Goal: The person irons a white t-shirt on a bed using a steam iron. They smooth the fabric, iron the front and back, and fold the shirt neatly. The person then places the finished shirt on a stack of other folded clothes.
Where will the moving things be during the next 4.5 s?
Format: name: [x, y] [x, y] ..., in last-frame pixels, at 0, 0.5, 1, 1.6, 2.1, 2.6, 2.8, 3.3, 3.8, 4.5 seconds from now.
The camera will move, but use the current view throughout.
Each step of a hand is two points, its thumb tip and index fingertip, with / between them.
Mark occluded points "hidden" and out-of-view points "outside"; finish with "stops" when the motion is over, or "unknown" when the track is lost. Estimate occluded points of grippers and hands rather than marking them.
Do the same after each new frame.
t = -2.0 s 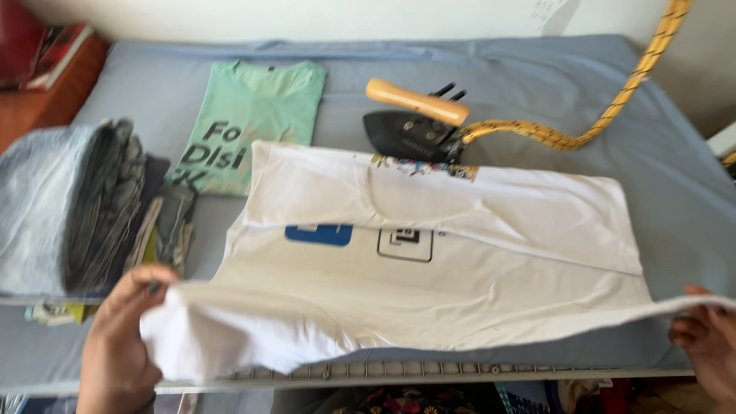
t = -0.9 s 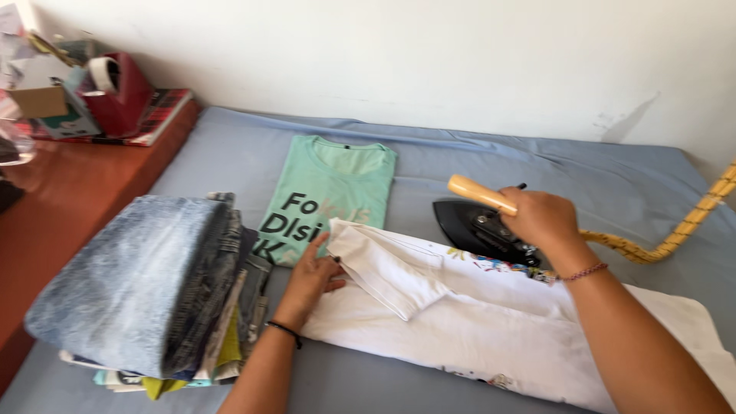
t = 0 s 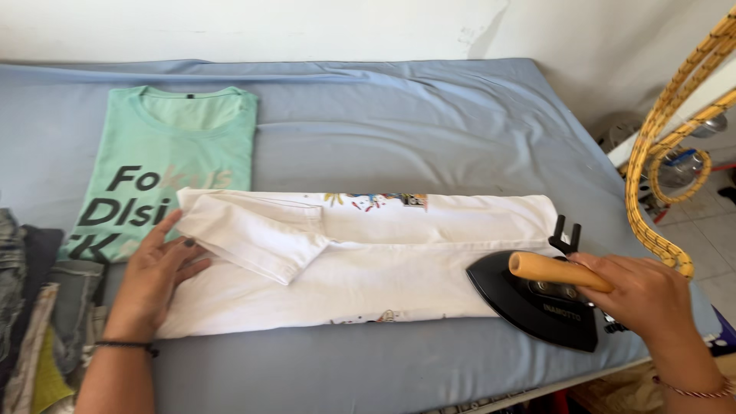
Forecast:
white t-shirt: [368, 261] [369, 257] [372, 257] [356, 254] [355, 253] [345, 248] [358, 256] [366, 262] [355, 257] [365, 271]
black steam iron with wooden handle: [543, 296] [516, 285] [456, 266] [427, 277] [408, 302] [412, 275] [471, 280] [517, 291] [408, 240] [391, 230]
left hand: [188, 244]/[181, 216] [188, 243]/[180, 215] [194, 240]/[188, 215] [203, 241]/[194, 212] [198, 244]/[192, 214] [181, 246]/[180, 219] [176, 248]/[177, 221] [183, 249]/[185, 221] [195, 246]/[194, 215] [203, 246]/[196, 213]
right hand: [571, 277]/[571, 253] [531, 280]/[541, 250] [467, 244]/[489, 225] [437, 260]/[460, 241] [422, 295]/[438, 259] [409, 259]/[437, 243] [476, 273]/[497, 250] [529, 278]/[548, 252] [408, 214]/[440, 209] [392, 207]/[413, 190]

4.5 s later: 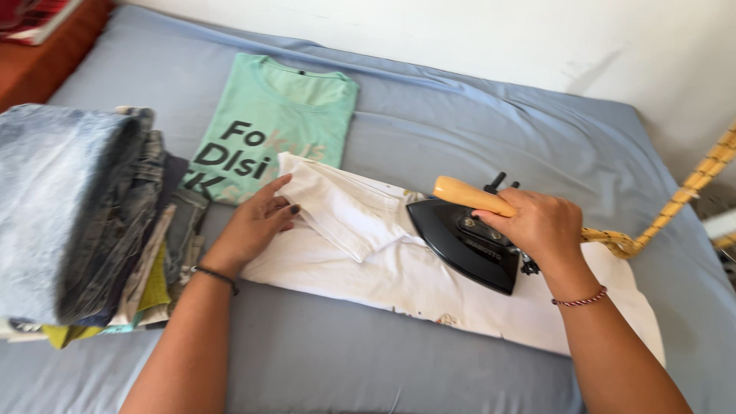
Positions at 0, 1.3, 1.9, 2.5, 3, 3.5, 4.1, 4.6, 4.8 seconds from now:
white t-shirt: [431, 270] [406, 257] [428, 247] [466, 239] [443, 264] [418, 292] [462, 261] [446, 225] [457, 232]
black steam iron with wooden handle: [471, 236] [427, 158] [427, 158] [427, 158] [454, 165] [404, 228] [322, 268] [335, 272] [329, 268]
left hand: [293, 210]/[290, 180] [267, 208]/[250, 216] [262, 208]/[256, 208] [255, 208]/[251, 207] [279, 222]/[258, 220] [271, 218]/[258, 222] [271, 213]/[260, 216] [260, 213]/[258, 210] [264, 210]/[261, 210]
right hand: [476, 214]/[501, 203] [369, 212]/[360, 178] [341, 346]/[299, 271] [354, 276]/[333, 228] [473, 144]/[484, 128] [432, 196]/[433, 174] [333, 249]/[298, 221] [348, 256]/[310, 224] [343, 254]/[305, 220]

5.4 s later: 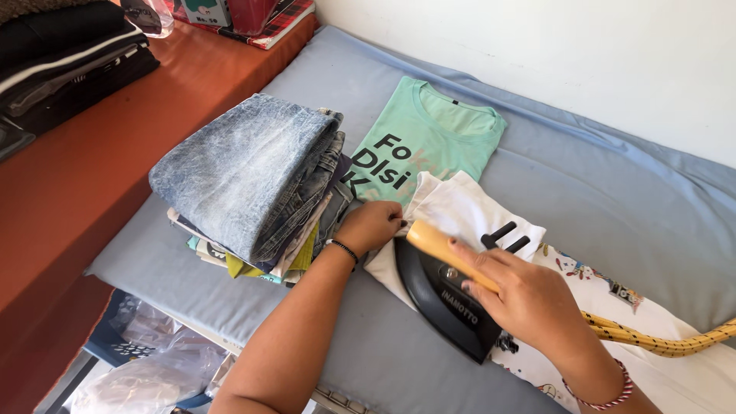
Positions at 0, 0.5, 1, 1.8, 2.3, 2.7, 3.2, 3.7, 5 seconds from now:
white t-shirt: [581, 305] [582, 310] [599, 308] [616, 319] [531, 319] [569, 351] [544, 323] [583, 362] [560, 321]
black steam iron with wooden handle: [451, 290] [447, 294] [470, 303] [481, 283] [472, 229] [505, 285] [484, 234] [519, 308] [585, 396]
left hand: [400, 221]/[398, 221] [399, 222]/[396, 222] [403, 245]/[388, 234] [404, 242]/[391, 233] [405, 239]/[392, 231] [402, 239]/[389, 231] [404, 243]/[390, 236] [404, 242]/[389, 235] [468, 309]/[493, 261]
right hand: [469, 286]/[450, 237] [467, 289]/[449, 244] [493, 297]/[482, 251] [501, 274]/[488, 227] [493, 214]/[484, 174] [530, 269]/[515, 222] [506, 217]/[500, 176] [539, 297]/[524, 248] [616, 402]/[605, 351]

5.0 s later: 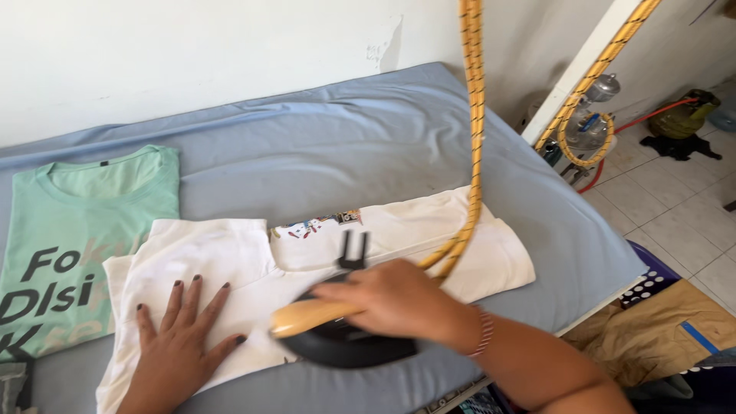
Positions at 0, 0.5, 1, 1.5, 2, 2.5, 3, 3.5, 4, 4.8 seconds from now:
white t-shirt: [316, 276] [321, 286] [323, 286] [303, 264] [309, 294] [307, 241] [308, 295] [325, 290] [322, 250] [318, 265]
black steam iron with wooden handle: [345, 328] [412, 296] [439, 281] [273, 342] [228, 252] [262, 340] [207, 276] [207, 317] [207, 348] [285, 344]
left hand: [241, 337]/[225, 282] [234, 338]/[222, 288] [240, 331]/[222, 285] [219, 341]/[181, 279] [210, 353]/[162, 278] [204, 363]/[157, 279] [198, 366]/[151, 283] [195, 368]/[143, 281] [186, 382]/[145, 279] [180, 384]/[150, 294]
right hand: [356, 316]/[321, 291] [427, 282]/[391, 252] [445, 273]/[424, 236] [270, 335]/[236, 301] [216, 222]/[196, 191] [269, 327]/[223, 307] [200, 250]/[173, 217] [200, 294]/[162, 269] [204, 330]/[162, 296] [288, 329]/[253, 294]

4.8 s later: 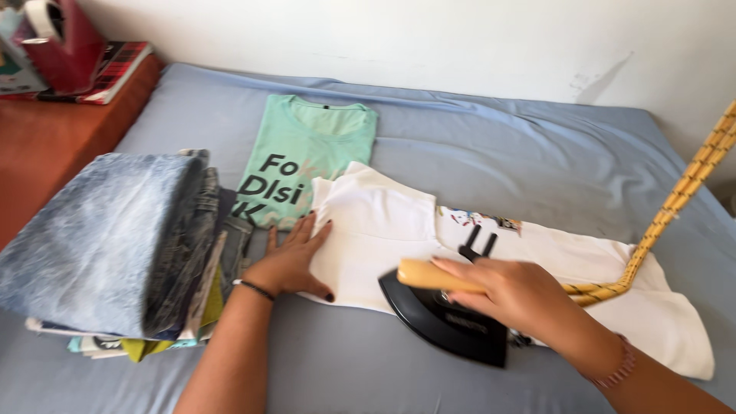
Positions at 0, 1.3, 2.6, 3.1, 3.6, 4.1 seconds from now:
white t-shirt: [471, 259] [459, 277] [470, 292] [475, 281] [472, 277] [418, 227]
black steam iron with wooden handle: [449, 310] [592, 264] [592, 264] [579, 266] [562, 252] [446, 267]
left hand: [329, 303]/[328, 223] [355, 175]/[337, 183] [327, 252]/[338, 250] [343, 253]/[336, 219] [351, 276]/[333, 219] [352, 272]/[330, 211]
right hand: [455, 300]/[434, 257] [433, 207]/[444, 206] [432, 265]/[432, 258] [552, 226]/[549, 194] [587, 247]/[587, 207] [464, 254]/[447, 214]

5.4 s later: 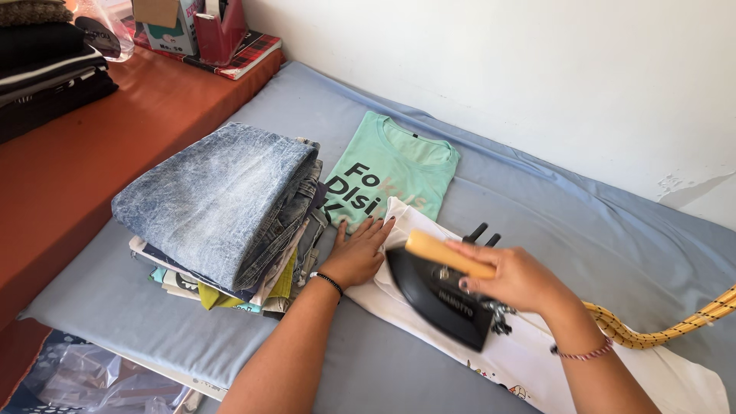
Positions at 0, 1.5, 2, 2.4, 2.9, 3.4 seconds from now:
white t-shirt: [517, 339] [505, 347] [492, 328] stops
black steam iron with wooden handle: [443, 290] [446, 286] [572, 390] outside [674, 412] [676, 409]
left hand: [376, 253]/[390, 218] [382, 258]/[396, 226] [383, 271]/[397, 247] [378, 272]/[396, 248] stops
right hand: [460, 287]/[450, 243] [453, 282]/[445, 235] [596, 393]/[591, 331] outside [707, 393]/[726, 366] [706, 402]/[708, 360]

